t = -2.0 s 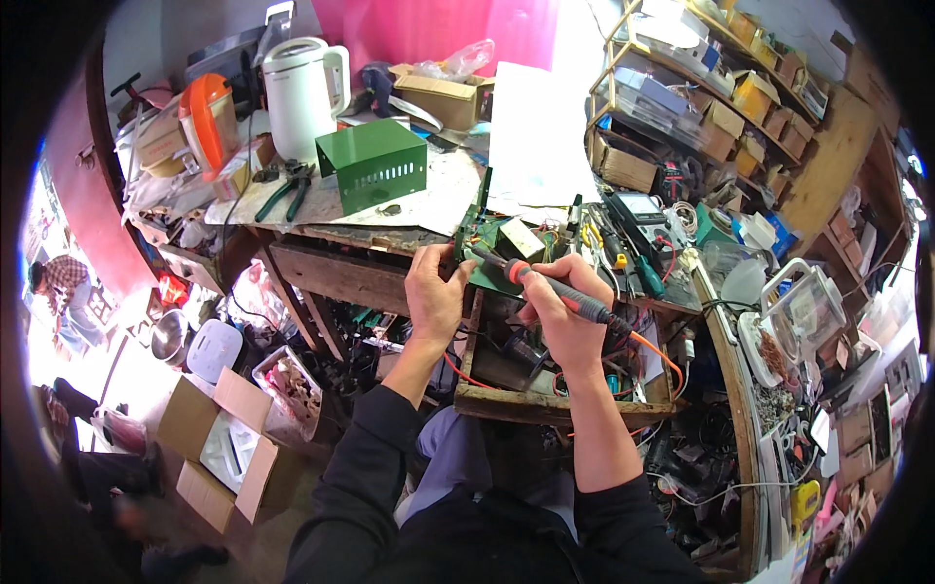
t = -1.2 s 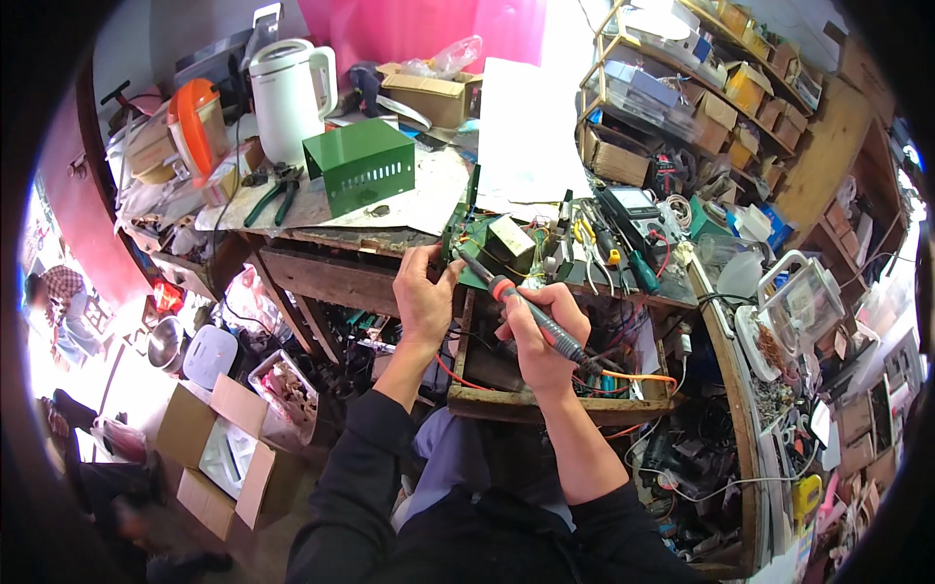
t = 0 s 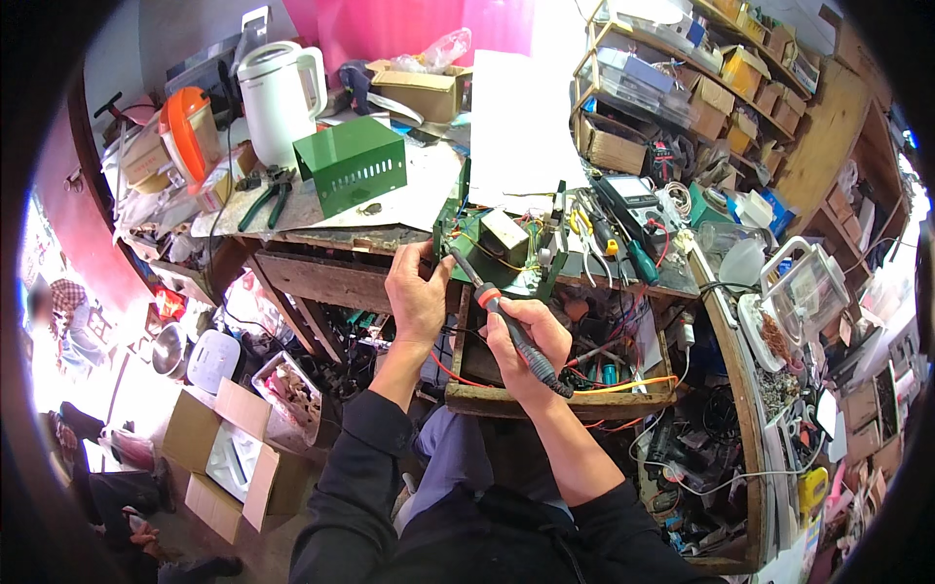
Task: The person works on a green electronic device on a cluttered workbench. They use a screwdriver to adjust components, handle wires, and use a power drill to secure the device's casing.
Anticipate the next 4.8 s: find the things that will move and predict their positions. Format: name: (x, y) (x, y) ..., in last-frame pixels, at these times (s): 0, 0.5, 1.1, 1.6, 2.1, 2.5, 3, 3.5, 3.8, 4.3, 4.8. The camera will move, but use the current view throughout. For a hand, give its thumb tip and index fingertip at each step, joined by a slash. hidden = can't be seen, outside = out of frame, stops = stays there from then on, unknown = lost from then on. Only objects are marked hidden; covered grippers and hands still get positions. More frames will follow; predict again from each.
right hand: (490, 320)/(501, 307) (492, 318)/(502, 307) (493, 321)/(503, 305) (496, 321)/(502, 299) (497, 322)/(500, 298) (493, 320)/(500, 300) (496, 320)/(505, 299) (490, 323)/(502, 308) (479, 332)/(494, 317) stops

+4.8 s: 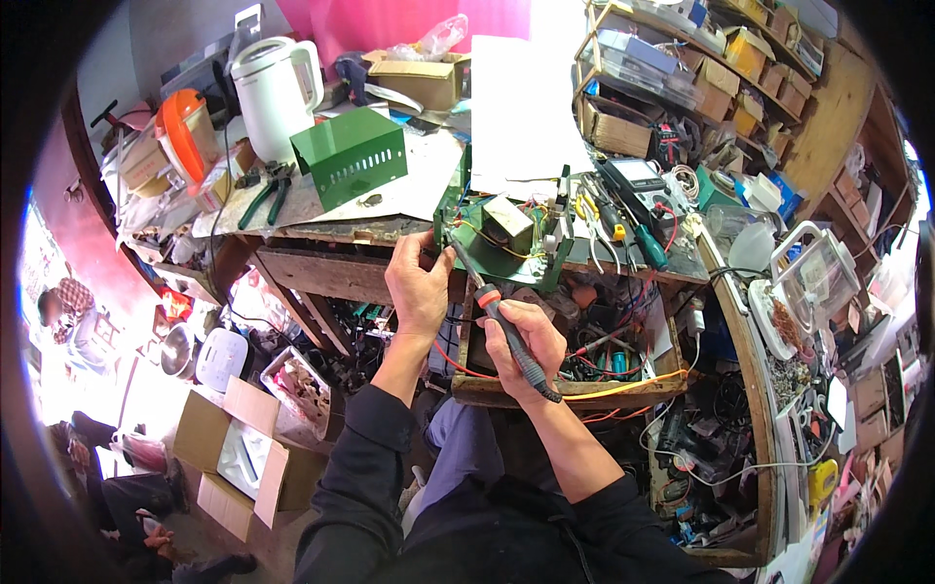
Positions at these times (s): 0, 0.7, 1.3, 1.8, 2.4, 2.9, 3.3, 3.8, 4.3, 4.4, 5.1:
grey and orange soldering iron: (501, 320) (507, 316) (511, 320) (509, 318) (511, 315) (524, 315) (531, 317) (529, 318) (521, 315) (517, 313) (513, 311)
left hand: (448, 249)/(436, 238) (452, 249)/(437, 236) (451, 246)/(437, 237) (450, 248)/(437, 236) (451, 245)/(437, 235) (452, 240)/(435, 236) (453, 231)/(436, 234) (454, 233)/(436, 235) (452, 234)/(436, 235) (451, 236)/(436, 235) (450, 244)/(437, 236)
right hand: (485, 326)/(503, 308) (491, 323)/(510, 305) (496, 327)/(515, 310) (495, 325)/(512, 307) (499, 322)/(517, 302) (515, 319)/(527, 298) (517, 321)/(531, 302) (519, 322)/(531, 303) (509, 321)/(523, 302) (509, 319)/(520, 298) (503, 318)/(514, 299)

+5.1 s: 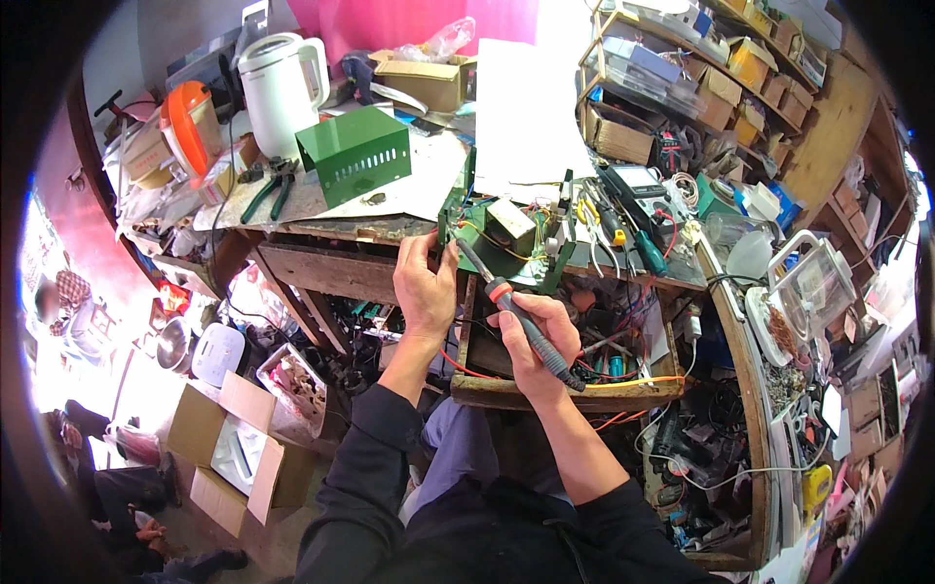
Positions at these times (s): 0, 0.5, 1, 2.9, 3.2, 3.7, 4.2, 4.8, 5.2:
grey and orange soldering iron: (514, 312) (513, 312) (512, 312) (523, 315) (538, 321) (562, 328) (565, 319) (581, 302) (573, 308)
right hand: (504, 319)/(516, 300) (503, 317)/(515, 297) (502, 317)/(514, 297) (515, 319)/(525, 299) (528, 327)/(543, 306) (553, 339)/(568, 316) (532, 333)/(546, 316) stops

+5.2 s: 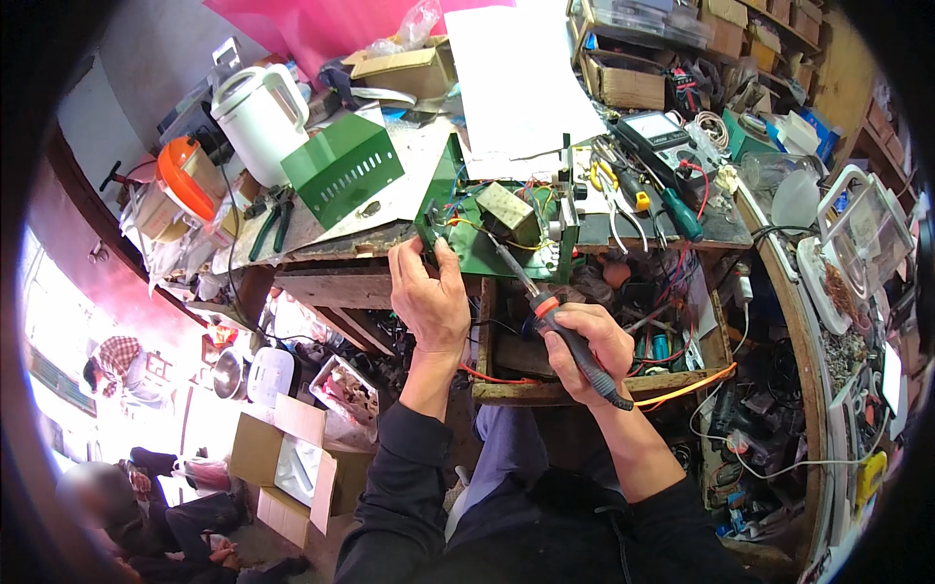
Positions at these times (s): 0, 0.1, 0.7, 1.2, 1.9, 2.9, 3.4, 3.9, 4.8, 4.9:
grey and orange soldering iron: (560, 326) (560, 327) (751, 202) (792, 81) (769, 85) (755, 89) stops
blue spool of solder wire: (532, 330) (532, 330) (532, 330) (557, 320) (553, 328) (556, 308) (558, 317) (578, 321) (582, 410) (584, 408)
left hand: (442, 243)/(426, 240) (445, 242)/(429, 240) (523, 337)/(535, 314) (557, 355)/(567, 336) (568, 362)/(569, 335) (562, 342)/(557, 328) (560, 304)/(569, 296) (550, 309)/(562, 283) (580, 396)/(596, 382) (578, 392)/(594, 375)
right hand: (549, 335)/(563, 314) (549, 337)/(563, 316) (747, 201)/(750, 196) (777, 70)/(781, 77) (766, 82)/(769, 91) (660, 300)/(660, 278) (601, 345)/(606, 320) (600, 368)/(593, 349) (620, 396)/(613, 407) (625, 409)/(614, 420)

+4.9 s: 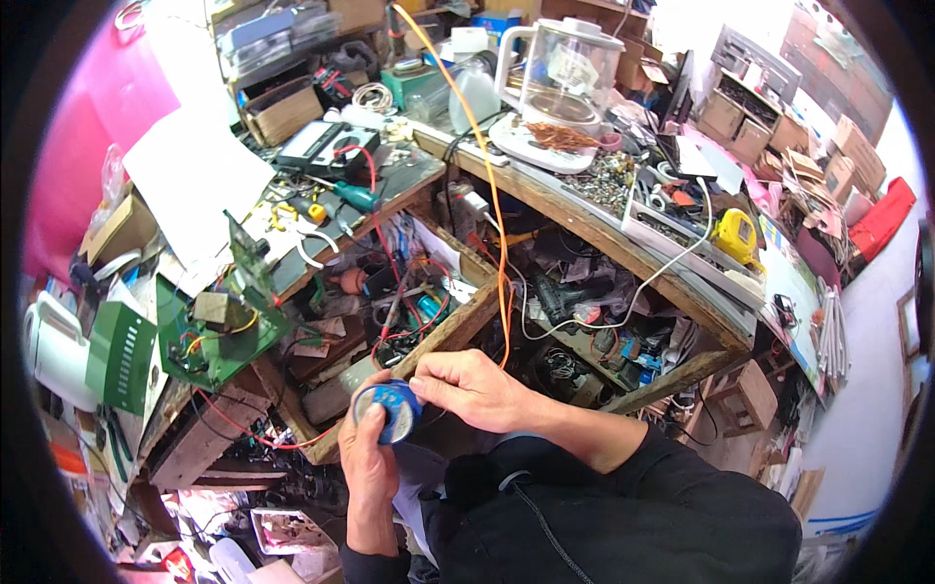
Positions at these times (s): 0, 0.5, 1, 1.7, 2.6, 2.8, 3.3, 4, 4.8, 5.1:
blue spool of solder wire: (387, 412) (400, 394) (471, 350) hidden hidden hidden hidden hidden hidden hidden
left hand: (371, 404)/(381, 378) (365, 390)/(399, 358) (421, 345)/(491, 345) (451, 344)/(439, 327) (455, 355)/(444, 334) (458, 359)/(446, 344) (463, 347)/(455, 335) (464, 337)/(458, 331) (455, 379)/(442, 355) (454, 381)/(444, 365)
right hand: (413, 388)/(419, 401) (440, 420)/(427, 362) (490, 367)/(496, 323) (542, 215)/(532, 228) (505, 212)/(515, 221) (508, 225)/(519, 231) (540, 231)/(551, 233) (522, 230)/(532, 230) (462, 275)/(455, 260) (378, 277)/(372, 255)

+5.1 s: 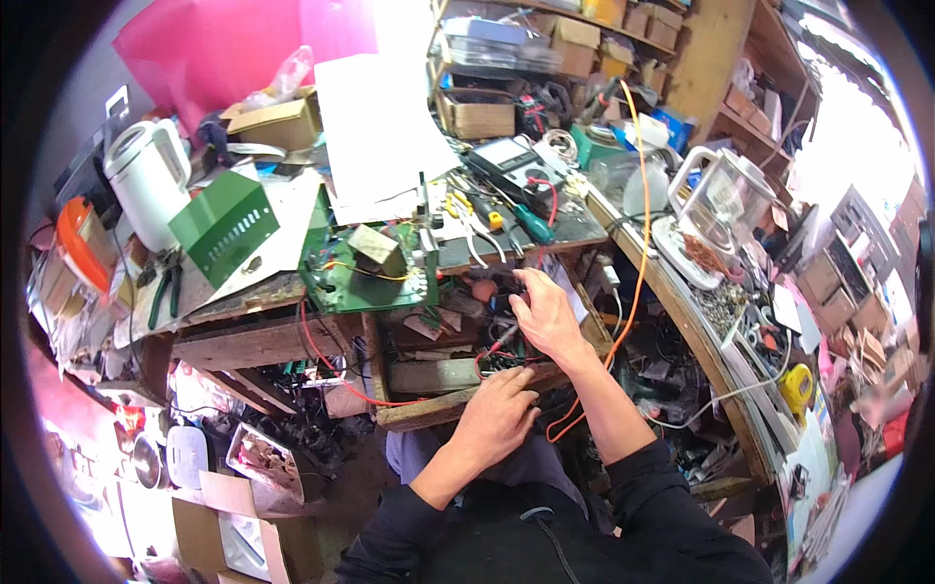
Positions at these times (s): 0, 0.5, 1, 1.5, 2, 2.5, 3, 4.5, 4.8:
black power cord with plug: (327, 365) (327, 365) (327, 365) (356, 376) (322, 446) (255, 407) (406, 450) (486, 382) (467, 399)
left hand: (536, 412)/(535, 395) (541, 409)/(541, 392) (308, 366)/(310, 354) (366, 374)/(371, 374) (311, 425)/(329, 435) (246, 406)/(260, 407) (294, 354)/(278, 333) (351, 281)/(343, 267) (339, 333)/(316, 305)
right hand: (516, 298)/(518, 278) (528, 300)/(528, 277) (538, 303)/(534, 287) (535, 320)/(530, 307) (450, 476)/(428, 450) (488, 468)/(497, 462) (580, 451)/(580, 444) (636, 315)/(631, 304) (657, 325)/(647, 317)

